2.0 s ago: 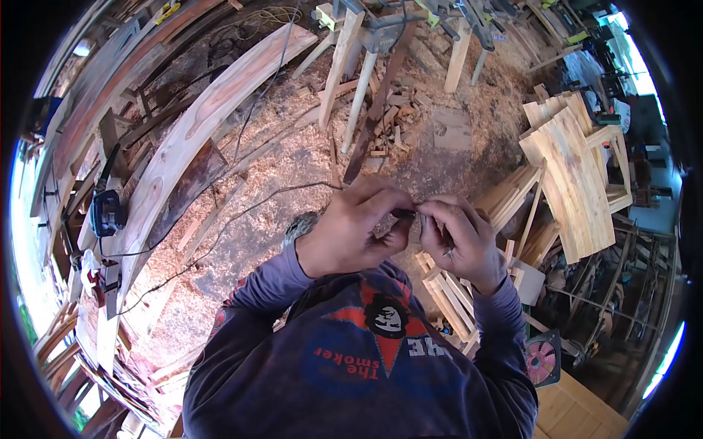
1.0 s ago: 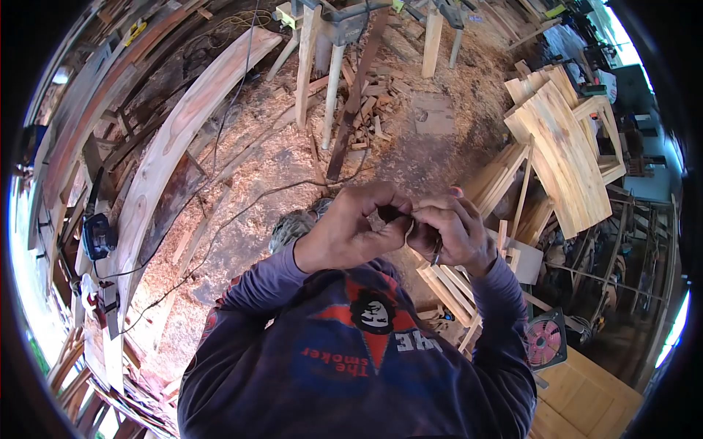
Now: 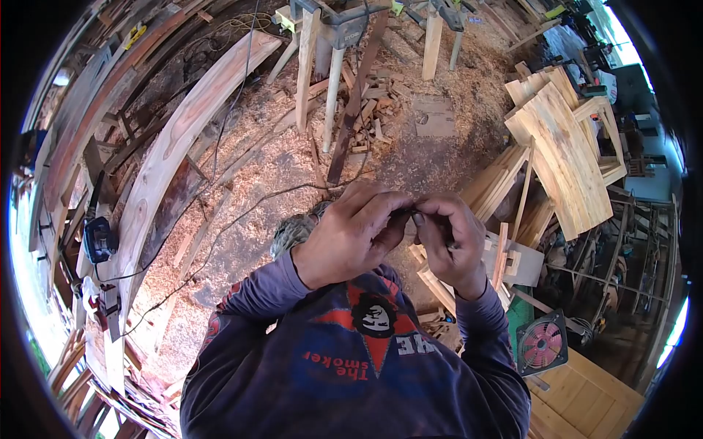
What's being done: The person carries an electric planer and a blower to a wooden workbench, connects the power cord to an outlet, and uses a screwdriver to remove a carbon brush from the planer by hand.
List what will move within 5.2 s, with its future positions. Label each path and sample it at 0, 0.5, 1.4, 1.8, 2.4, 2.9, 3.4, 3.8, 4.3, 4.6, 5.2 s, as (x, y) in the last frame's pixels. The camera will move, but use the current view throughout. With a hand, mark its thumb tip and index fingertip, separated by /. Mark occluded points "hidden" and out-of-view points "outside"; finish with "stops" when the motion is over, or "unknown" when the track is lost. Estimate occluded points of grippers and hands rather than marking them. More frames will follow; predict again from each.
orange and black screwdriver: (451, 244) (457, 235) (442, 236) (432, 223) (438, 227) (347, 149) (279, 292) (276, 411) outside outside outside
small carbon brush with spring: (413, 210) (412, 223) (414, 204) (411, 199) (397, 211) (296, 148) (278, 308) (278, 420) outside hidden hidden
left hand: (396, 225)/(407, 200) (393, 230)/(405, 219) (400, 222)/(405, 202) (396, 215)/(407, 197) (386, 215)/(395, 208) (280, 160)/(281, 144) (278, 318)/(276, 310) (283, 422)/(280, 414) outside outside outside
right hand: (420, 216)/(422, 206) (422, 229)/(417, 225) (424, 211)/(423, 199) (419, 213)/(422, 193) (412, 210)/(396, 198) (311, 148)/(306, 140) (279, 296)/(272, 301) (274, 415)/(273, 425) outside outside outside

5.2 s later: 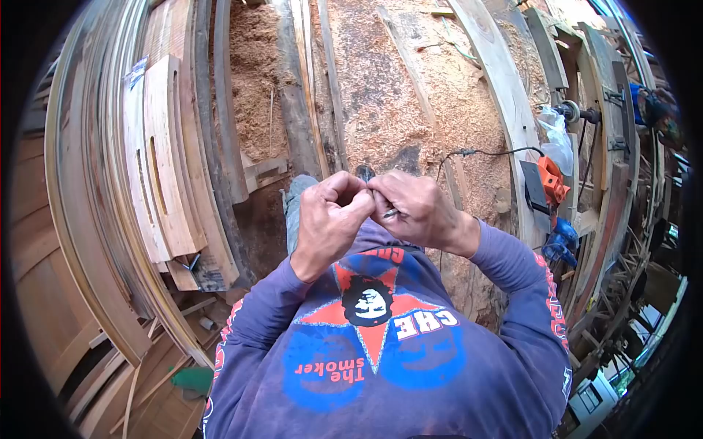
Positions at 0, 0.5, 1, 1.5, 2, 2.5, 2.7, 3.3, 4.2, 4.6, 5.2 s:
orange and black screwdriver: (391, 212) (216, 162) (143, 150) (140, 115) (141, 125) stops
small carbon brush with spring: hidden hidden (119, 186) (93, 182) (101, 189) (102, 194) (108, 199) (117, 255) (124, 261) stops
left hand: (366, 194)/(367, 196) (172, 176)/(176, 178) (116, 189)/(122, 189) (92, 188)/(94, 183) (101, 194)/(105, 191) (100, 197)/(109, 194) (104, 202)/(111, 199) (110, 263)/(119, 252) (128, 271)/(123, 263) (124, 272)/(121, 265) (116, 273)/(121, 262)
right hand: (376, 199)/(382, 195) (170, 175)/(168, 171) (117, 182)/(124, 186) (135, 167)/(125, 156) (106, 184)/(93, 186) (108, 192)/(94, 190) (115, 203)/(103, 195) (122, 253)/(114, 249) (126, 259)/(119, 254) (122, 263)/(119, 256) (124, 256)/(123, 254)

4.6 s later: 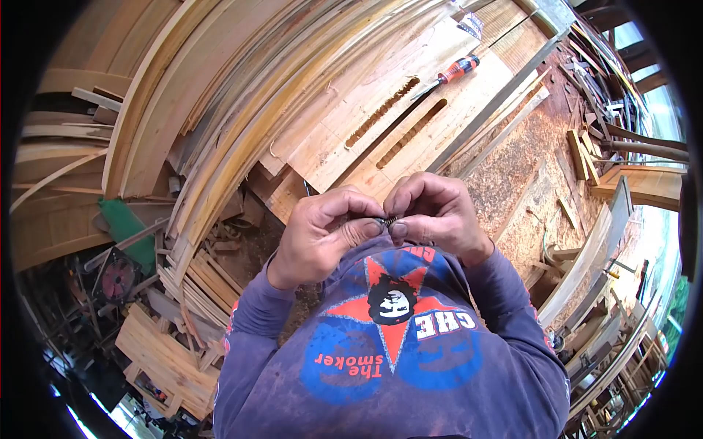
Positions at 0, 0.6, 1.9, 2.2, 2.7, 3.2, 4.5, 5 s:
small carbon brush with spring: (387, 222) (380, 212) (376, 203) (380, 205) (397, 212) (399, 208) (351, 218) (374, 234)
left hand: (375, 228)/(379, 215) (366, 216)/(375, 206) (369, 208)/(365, 199) (376, 214)/(379, 201) (390, 214)/(397, 208) (388, 211)/(395, 209) (349, 222)/(352, 220) (369, 241)/(372, 232)
right hand: (397, 227)/(393, 207) (391, 211)/(383, 200) (392, 212)/(385, 195) (391, 219)/(386, 203) (404, 226)/(405, 205) (415, 215)/(408, 192) (364, 229)/(353, 217) (396, 240)/(383, 225)

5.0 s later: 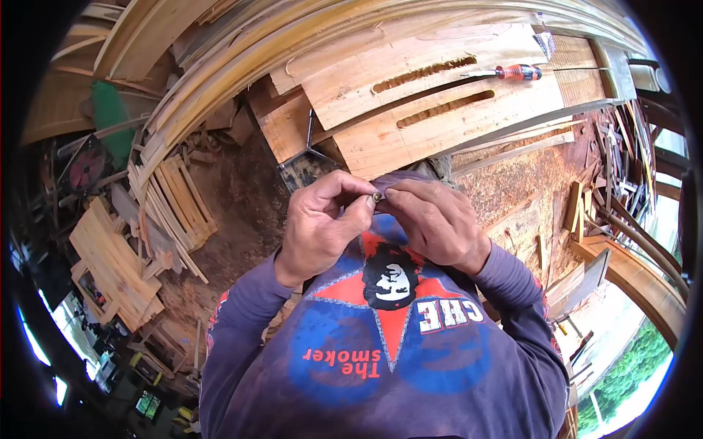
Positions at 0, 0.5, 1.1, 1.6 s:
left hand: (369, 202)/(376, 193) (380, 190)/(384, 181) stops
right hand: (399, 212)/(395, 191) (391, 204)/(397, 190) (396, 195)/(395, 192) (397, 197)/(394, 198)

